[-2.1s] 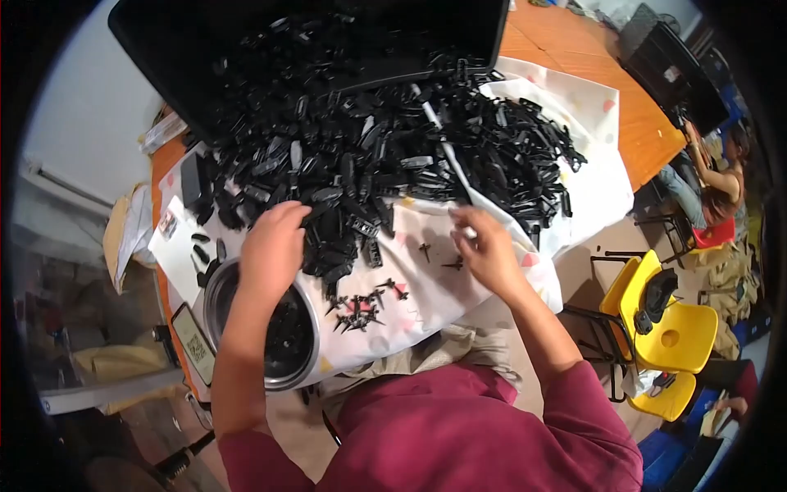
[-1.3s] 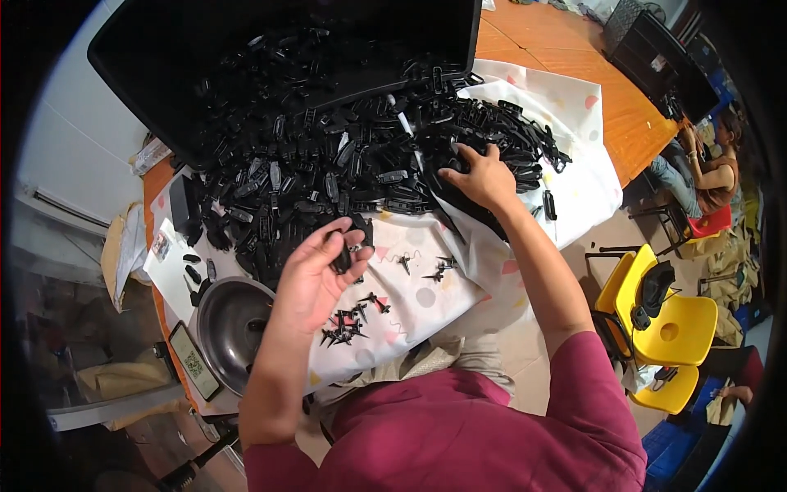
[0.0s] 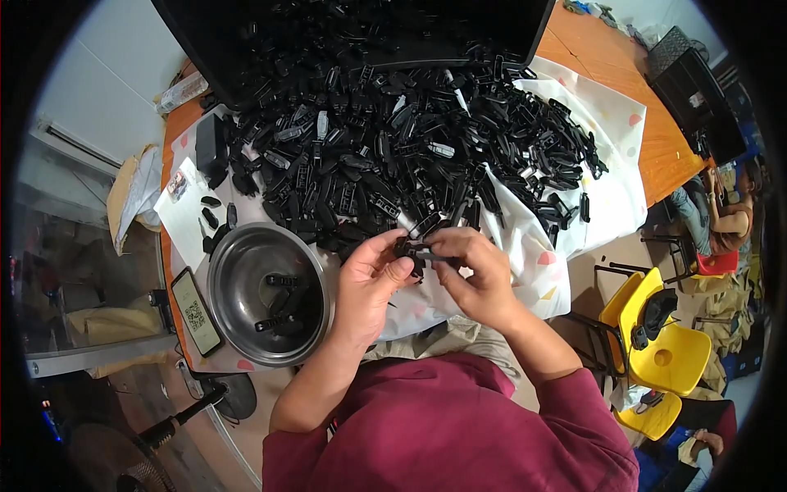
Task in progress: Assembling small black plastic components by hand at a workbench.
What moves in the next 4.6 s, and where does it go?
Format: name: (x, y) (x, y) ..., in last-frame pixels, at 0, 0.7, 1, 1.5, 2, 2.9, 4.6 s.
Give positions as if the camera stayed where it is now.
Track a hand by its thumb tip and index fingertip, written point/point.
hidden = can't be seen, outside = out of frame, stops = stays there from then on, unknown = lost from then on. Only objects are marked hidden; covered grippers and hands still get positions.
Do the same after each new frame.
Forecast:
black plastic clip body: (407, 251) (409, 278) (416, 273) hidden hidden hidden hidden
black plastic clip frame: (432, 256) (430, 279) hidden hidden hidden hidden hidden
black plastic clip body: hidden hidden hidden hidden (380, 212) (418, 253) hidden
black plastic clip frame: hidden hidden hidden hidden (418, 225) (441, 254) hidden
left hand: (407, 260)/(403, 232) (411, 285)/(407, 258) (413, 278)/(414, 256) (359, 225)/(365, 213) (390, 223)/(373, 210) (425, 271)/(415, 240) (382, 213)/(382, 213)
right hand: (437, 262)/(437, 253) (446, 289)/(439, 265) (432, 294)/(434, 267) (423, 249)/(425, 229) (433, 237)/(426, 221) (455, 247)/(454, 254) (449, 244)/(441, 232)

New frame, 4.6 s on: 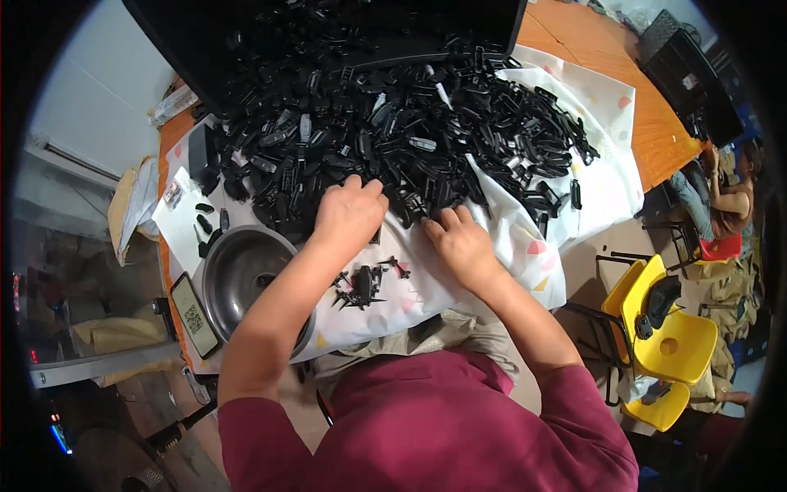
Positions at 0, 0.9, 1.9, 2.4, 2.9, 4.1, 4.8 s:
black plastic clip body: hidden (392, 234) (407, 254) (264, 285) hidden hidden hidden
black plastic clip body: hidden hidden hidden hidden (400, 232) (383, 252) hidden
left hand: (369, 210)/(370, 209) (399, 249)/(391, 216) (397, 257)/(403, 238) (281, 281)/(275, 269) (386, 241)/(395, 229) (360, 252)/(373, 240) (341, 200)/(347, 189)
right hand: (437, 238)/(430, 226) (424, 250)/(411, 220) (415, 271)/(416, 244) (413, 233)/(419, 217) (432, 226)/(425, 208) (380, 265)/(385, 256) (406, 223)/(415, 206)

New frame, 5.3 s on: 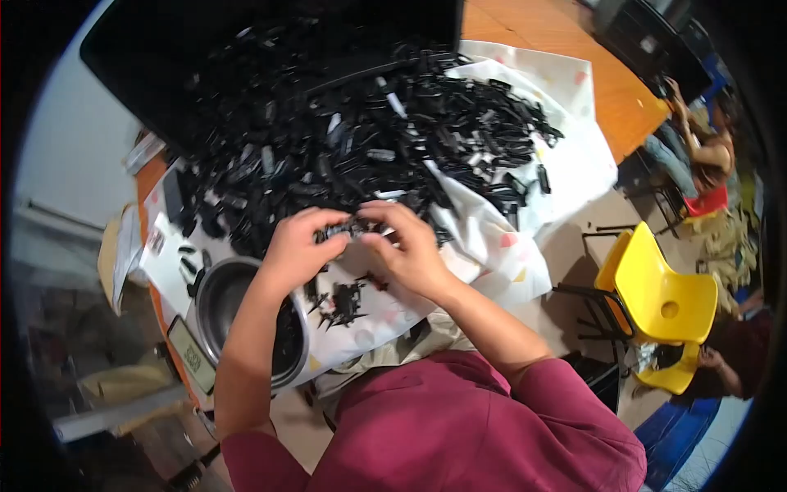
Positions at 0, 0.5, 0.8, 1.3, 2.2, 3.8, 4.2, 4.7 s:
black plastic clip body: (332, 231) (307, 244) (354, 251) (353, 262) hidden hidden hidden hidden
black plastic clip frame: (369, 226) (375, 239) (380, 248) hidden hidden hidden hidden hidden
black plastic clip body: hidden hidden hidden hidden (293, 203) (355, 249) (359, 272) hidden
black plastic clip frame: hidden hidden hidden hidden (384, 202) (372, 249) hidden hidden
left hand: (339, 242)/(339, 222) (310, 251)/(313, 224) (357, 268)/(351, 237) (355, 266)/(359, 247) (304, 197)/(300, 203) (356, 263)/(352, 236) (339, 278)/(344, 258) (288, 263)/(283, 255)
right hand: (367, 236)/(365, 211) (346, 253)/(340, 224) (397, 260)/(384, 235) (376, 278)/(371, 247) (386, 203)/(389, 193) (383, 261)/(369, 237) (363, 290)/(363, 271) (375, 222)/(374, 212)

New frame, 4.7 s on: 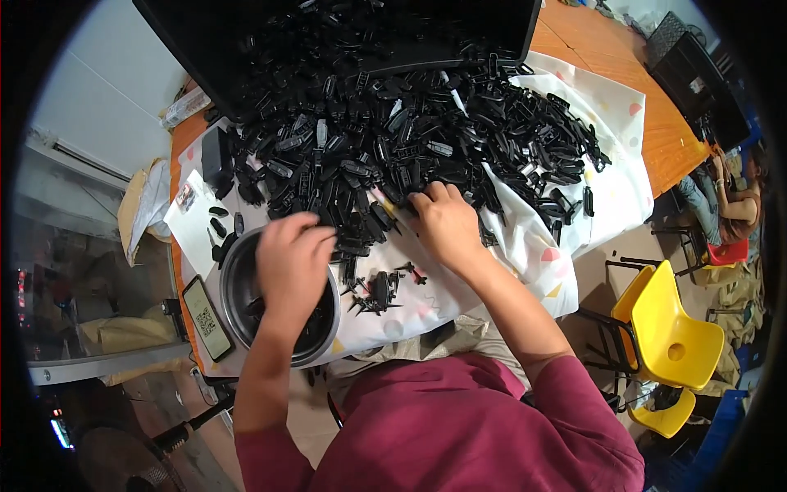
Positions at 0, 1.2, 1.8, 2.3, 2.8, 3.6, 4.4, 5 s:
black plastic clip body: hidden (393, 217) (409, 236) (418, 255) hidden hidden hidden hidden
black plastic clip body: hidden hidden hidden hidden hidden (385, 210) (395, 235) (408, 235)
black plastic clip frame: hidden hidden hidden hidden (446, 190) (413, 205) (419, 236) hidden
left hand: (327, 242)/(323, 233) (387, 226)/(384, 213) (403, 248)/(395, 237) (397, 246)/(399, 239) (336, 187)/(340, 176) (394, 225)/(393, 202) (412, 250)/(400, 219) (386, 230)/(400, 215)
right hand: (419, 215)/(420, 204) (440, 251)/(436, 229) (440, 254)/(432, 227) (420, 269)/(421, 247) (440, 196)/(454, 190) (413, 210)/(408, 187) (434, 250)/(423, 224) (409, 249)/(414, 227)

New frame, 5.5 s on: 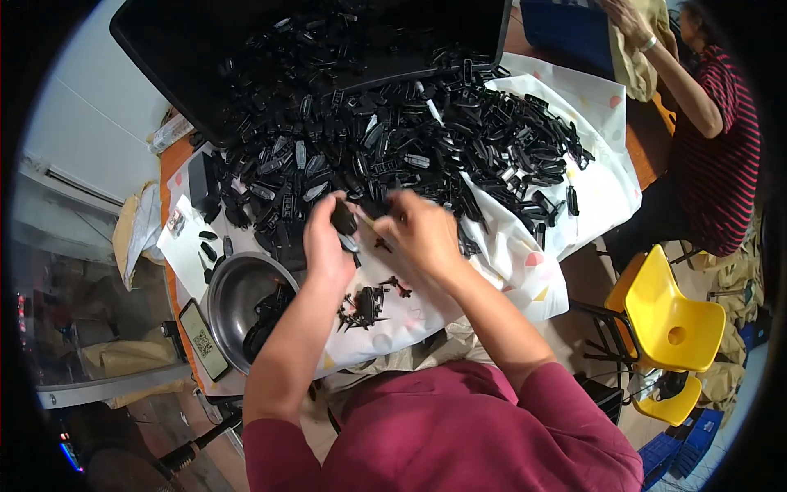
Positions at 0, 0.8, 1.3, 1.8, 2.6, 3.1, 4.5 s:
black plastic clip body: hidden (396, 210) (396, 218) (396, 227) (280, 283) hidden hidden
black plastic clip frame: hidden (421, 203) (414, 218) (410, 229) hidden hidden hidden
black plastic clip body: hidden hidden hidden hidden hidden (386, 217) (402, 263)
left hand: (341, 196)/(348, 194) (402, 219)/(394, 200) (394, 229)/(389, 206) (402, 242)/(398, 215) (291, 276)/(282, 267) (384, 228)/(380, 214) (383, 257)/(392, 241)
right hand: (384, 227)/(393, 202) (432, 203)/(424, 193) (430, 210)/(422, 205) (415, 229)/(412, 228) (417, 231)/(428, 220) (435, 219)/(436, 188) (404, 279)/(407, 254)

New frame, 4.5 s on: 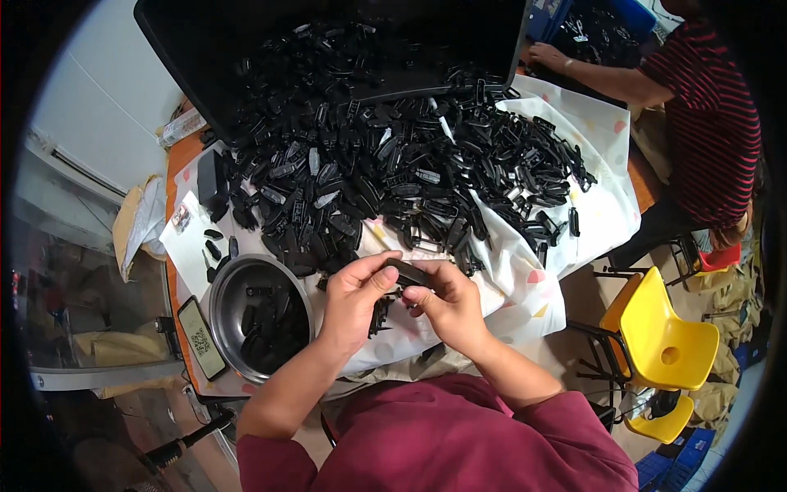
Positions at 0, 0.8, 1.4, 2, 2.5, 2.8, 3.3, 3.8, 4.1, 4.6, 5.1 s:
black plastic clip body: hidden (368, 208) (396, 241) (402, 249) (414, 262) (377, 249) hidden hidden hidden hidden hidden
black plastic clip body: hidden hidden hidden hidden hidden hidden hidden (404, 230) (400, 254) (407, 262) (415, 271)
black plastic clip frame: hidden hidden hidden hidden hidden hidden (426, 236) (431, 232) (429, 243) (433, 273) (435, 272)
left hand: (389, 266)/(398, 251) (360, 203)/(359, 196) (399, 262)/(393, 246) (403, 268)/(397, 240) (403, 265)/(405, 248) (361, 225)/(371, 229) (360, 213)/(362, 210) (388, 235)/(401, 218) (409, 270)/(403, 236) (420, 284)/(428, 247) (422, 290)/(420, 256)
right hand: (408, 289)/(412, 265) (424, 240)/(430, 226) (430, 243)/(427, 218) (439, 264)/(435, 239) (417, 281)/(418, 264) (404, 260)/(414, 245) (437, 246)/(437, 230) (433, 238)/(426, 200) (440, 243)/(428, 221) (432, 268)/(426, 264) (454, 264)/(447, 264)

